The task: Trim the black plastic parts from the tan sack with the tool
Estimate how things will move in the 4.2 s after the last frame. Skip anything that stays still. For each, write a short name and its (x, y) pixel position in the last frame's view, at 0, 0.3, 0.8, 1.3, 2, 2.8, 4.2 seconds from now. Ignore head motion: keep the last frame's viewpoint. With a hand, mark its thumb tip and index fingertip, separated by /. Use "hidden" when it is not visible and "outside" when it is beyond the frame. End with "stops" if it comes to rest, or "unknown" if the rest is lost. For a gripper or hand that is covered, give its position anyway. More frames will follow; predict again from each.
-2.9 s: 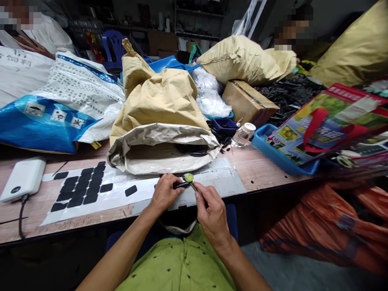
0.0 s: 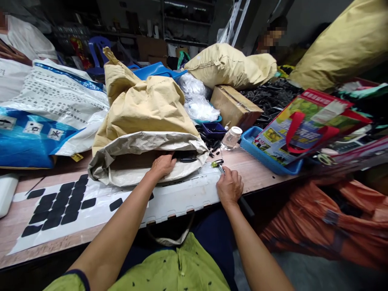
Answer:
small mallet with yellow-green head: (221, 169) (221, 169) (222, 170) (222, 170) (181, 192) (191, 186) (220, 168)
black plastic part: hidden (177, 162) (174, 183) (171, 192) (169, 190) (170, 190) hidden
left hand: (175, 159)/(174, 155) (181, 165)/(178, 154) (180, 185)/(175, 180) (174, 192)/(171, 185) (172, 191)/(171, 187) (171, 191)/(171, 188) (171, 237)/(174, 235)
right hand: (224, 174)/(224, 168) (224, 174)/(224, 168) (224, 174)/(224, 168) (224, 174)/(223, 168) (187, 198)/(180, 187) (198, 193)/(192, 182) (222, 173)/(223, 167)

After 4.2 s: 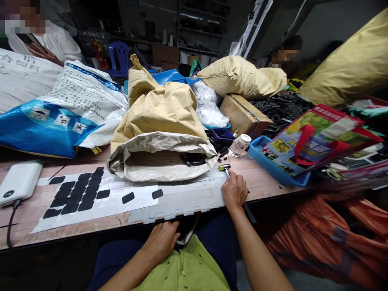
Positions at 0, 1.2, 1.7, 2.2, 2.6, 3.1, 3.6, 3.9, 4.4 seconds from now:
small mallet with yellow-green head: (227, 173) (227, 173) (227, 174) (227, 173) (215, 182) (186, 196) (203, 188) (232, 177) (230, 174)
black plastic part: hidden (190, 183) (188, 190) (181, 190) (180, 190) (177, 191) (180, 191) stops
left hand: (176, 237)/(179, 235) (194, 179)/(196, 182) (191, 188)/(194, 188) (183, 193)/(183, 186) (181, 193)/(181, 189) (181, 193)/(181, 190) (181, 193)/(181, 190) (181, 194)/(180, 190) (183, 197)/(183, 193)
right hand: (229, 178)/(230, 172) (230, 177)/(230, 172) (230, 178)/(230, 172) (230, 178)/(230, 172) (222, 186)/(220, 178) (194, 201)/(187, 191) (209, 195)/(204, 184) (233, 182)/(232, 175) (232, 179)/(232, 173)

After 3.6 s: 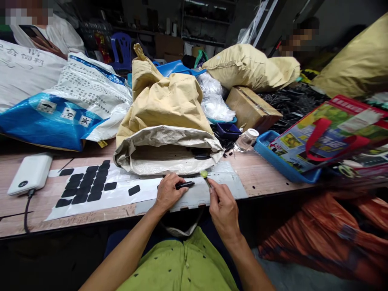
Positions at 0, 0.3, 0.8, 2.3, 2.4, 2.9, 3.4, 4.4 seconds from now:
small mallet with yellow-green head: (208, 183) (237, 173) (236, 169) (236, 170) (235, 170) (236, 170) (211, 181) (213, 180)
black plastic part: hidden hidden hidden hidden (190, 156) (187, 183) stops
left hand: (186, 187)/(186, 184) (185, 188)/(185, 184) (188, 191)/(188, 188) (190, 152)/(186, 153) (188, 158)/(187, 157) (187, 185)/(186, 180) stops
right hand: (214, 189)/(209, 178) (239, 177)/(237, 170) (237, 174)/(237, 168) (238, 175)/(238, 168) (237, 175)/(238, 168) (237, 175)/(237, 168) (214, 186)/(209, 176) (217, 185)/(212, 175)

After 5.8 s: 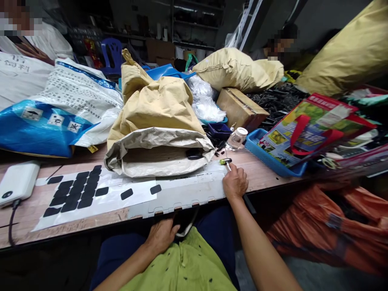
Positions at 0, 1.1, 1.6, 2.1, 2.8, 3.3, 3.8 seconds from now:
small mallet with yellow-green head: (229, 167) (229, 168) (229, 167) (213, 174) (190, 188) (210, 178) (228, 167)
black plastic part: hidden (194, 158) (183, 183) (179, 183) stops
left hand: (176, 226)/(176, 218) (193, 152)/(188, 154) (183, 183)/(184, 178) (180, 186)/(180, 182) (178, 186)/(180, 183) (179, 186)/(180, 183) (178, 183)/(180, 182)
right hand: (231, 171)/(230, 165) (231, 171)/(230, 165) (231, 171)/(230, 165) (216, 178)/(214, 171) (194, 191)/(188, 183) (213, 183)/(210, 174) (230, 171)/(229, 166)

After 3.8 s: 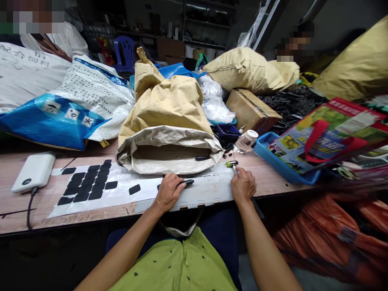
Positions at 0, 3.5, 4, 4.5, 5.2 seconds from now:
tan sack with folded white rim: (169, 121) (161, 143) (159, 133) (157, 125) (161, 121)

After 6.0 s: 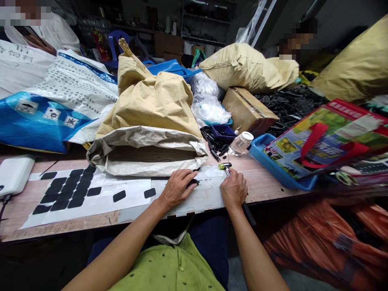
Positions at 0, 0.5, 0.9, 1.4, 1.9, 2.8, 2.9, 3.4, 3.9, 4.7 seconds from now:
small mallet with yellow-green head: (228, 172) (228, 172) (228, 172) (209, 190) (181, 196) (177, 199) (176, 200) (192, 194) (222, 179) (222, 179)
black plastic part: (193, 182) (187, 182) (183, 183) (175, 192) (172, 192) (170, 192) (169, 192) (175, 193) (175, 193) hidden
black plastic part: (196, 171) (194, 172) (184, 182) stops
left hand: (195, 184)/(198, 173) (183, 180)/(186, 178) (178, 188)/(182, 181) (174, 194)/(174, 190) stops
right hand: (229, 176)/(230, 170) (230, 176)/(230, 170) (230, 176)/(230, 170) (209, 195)/(209, 186) (184, 202)/(179, 190) (181, 204)/(176, 191) (181, 204)/(175, 192) (195, 200)/(192, 188) (224, 184)/(223, 176) (223, 185)/(223, 175)

